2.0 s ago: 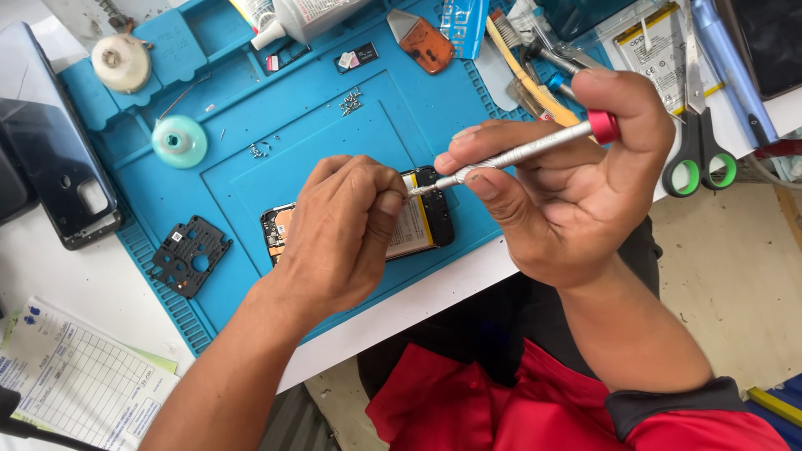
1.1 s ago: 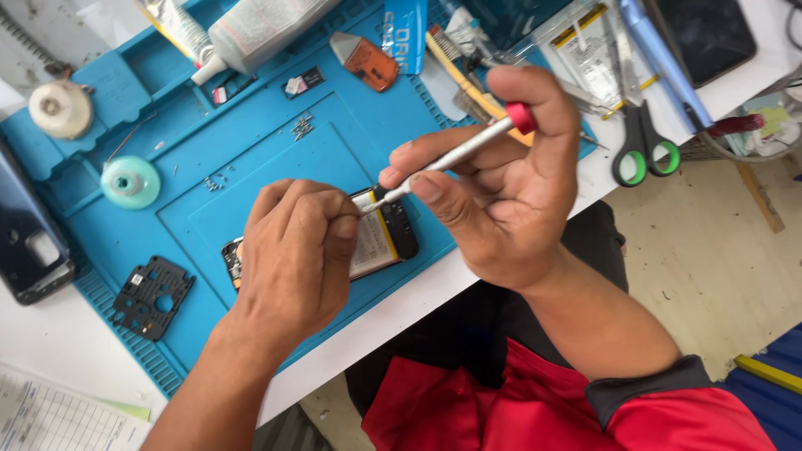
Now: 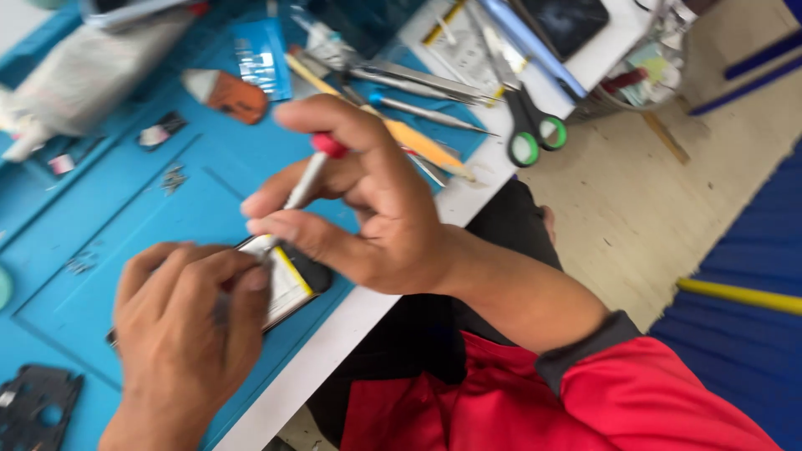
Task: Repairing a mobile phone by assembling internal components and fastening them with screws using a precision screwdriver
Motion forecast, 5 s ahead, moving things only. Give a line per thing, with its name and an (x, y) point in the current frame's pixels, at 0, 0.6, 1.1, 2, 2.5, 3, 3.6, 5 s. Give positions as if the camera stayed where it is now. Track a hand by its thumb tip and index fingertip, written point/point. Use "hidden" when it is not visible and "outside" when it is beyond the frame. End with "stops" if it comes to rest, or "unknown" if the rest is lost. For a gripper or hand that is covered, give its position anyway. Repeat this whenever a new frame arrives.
silver precision screwdriver with red cap: (301, 194) (299, 207) (322, 215) (307, 246) (299, 231) (304, 227) stops
left hand: (253, 262)/(249, 272) (259, 275)/(261, 272) (267, 268)/(254, 258) (267, 269)/(254, 258) (269, 268)/(254, 257) (271, 268)/(256, 255) (265, 267)/(253, 258) (273, 272)/(268, 271)
right hand: (276, 230)/(288, 116) (279, 234)/(297, 118) (304, 226)/(302, 158) (302, 258)/(276, 208) (291, 268)/(280, 180) (290, 250)/(283, 180) (300, 247)/(277, 189) (295, 252)/(284, 176)

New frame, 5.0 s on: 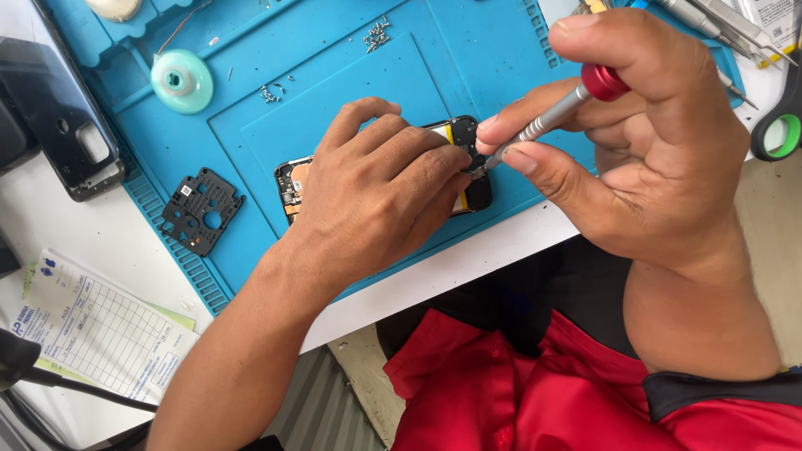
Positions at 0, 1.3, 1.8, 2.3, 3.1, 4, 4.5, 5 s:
silver precision screwdriver with red cap: (546, 123) (619, 76) (613, 83) (580, 111) (500, 193) hidden hidden (508, 174)
left hand: (463, 162)/(458, 158) (434, 159)/(443, 159) (435, 157)/(442, 160) (422, 151)/(441, 140) (428, 149)/(438, 140) (441, 156)/(434, 115) (440, 156)/(433, 118) (439, 158)/(447, 117)
right hand: (510, 145)/(571, 40) (554, 100)/outside (541, 100)/outside (540, 140)/(640, 19) (494, 201)/(484, 155) (463, 218)/(485, 126) (498, 190)/(477, 142) (486, 200)/(493, 127)

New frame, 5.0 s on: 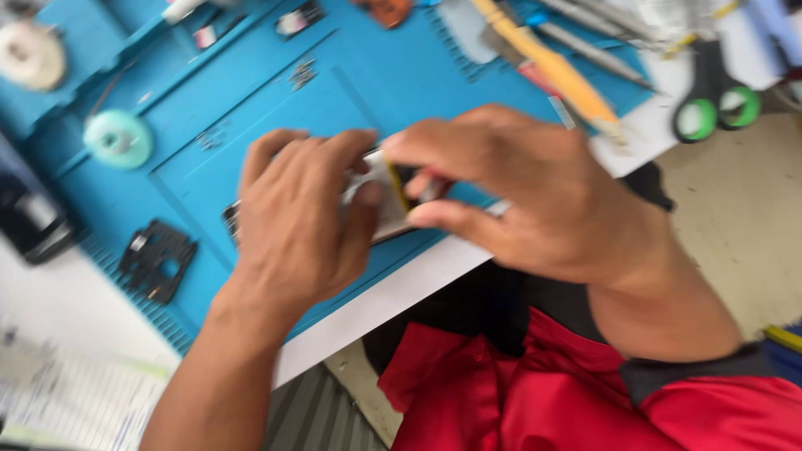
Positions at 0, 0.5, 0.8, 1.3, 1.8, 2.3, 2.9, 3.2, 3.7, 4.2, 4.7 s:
silver precision screwdriver with red cap: (426, 190) (427, 188) (430, 184) (416, 208) (427, 198) (476, 138) (488, 129) (486, 129) (490, 128) (489, 128) (498, 122)
left hand: (369, 178)/(372, 139) (365, 169)/(368, 136) (366, 173)/(369, 140) (369, 172)/(370, 140) (391, 211)/(379, 218) (358, 195)/(362, 203) (346, 195)/(351, 201) (346, 194)/(350, 197) (346, 194)/(350, 196) (352, 193)/(358, 198) (359, 192)/(368, 189)
right hand: (413, 216)/(399, 149) (420, 207)/(404, 136) (409, 225)/(411, 141) (414, 224)/(393, 170) (416, 219)/(408, 155) (439, 184)/(490, 50) (452, 175)/(524, 37) (452, 172)/(526, 33) (453, 170)/(533, 28) (450, 170)/(541, 28) (447, 139)/(561, 26)

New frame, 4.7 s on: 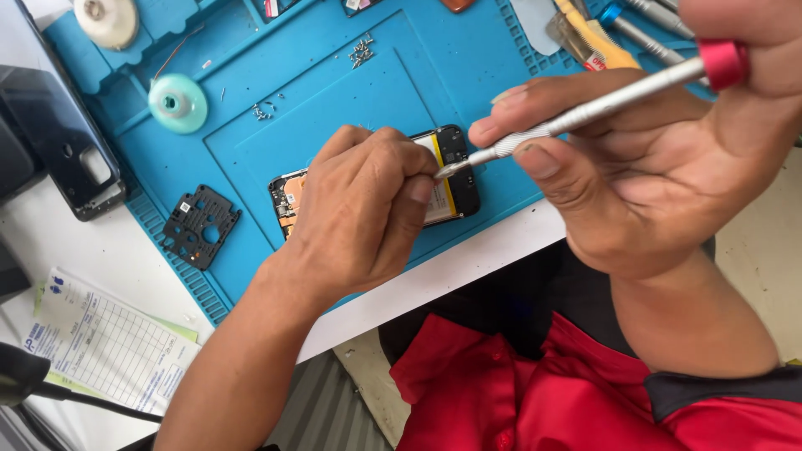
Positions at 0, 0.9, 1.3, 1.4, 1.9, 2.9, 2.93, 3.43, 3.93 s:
silver precision screwdriver with red cap: (586, 114) (518, 173) (499, 184) (496, 189) (497, 196) (492, 181) stops
left hand: (422, 177)/(427, 176) (440, 181)/(441, 122) (440, 182)/(437, 117) (442, 182)/(439, 116) (440, 181)/(437, 114) (441, 182)/(436, 110) (440, 182)/(436, 111) (444, 181)/(439, 112) (445, 189)/(438, 113)
right hand: (524, 129)/(679, 16) (498, 187)/(505, 126) (488, 194)/(486, 138) (488, 198)/(481, 144) (488, 201)/(475, 148) (477, 211)/(473, 138) (485, 201)/(467, 144) (465, 208)/(478, 150) (467, 224)/(484, 138)

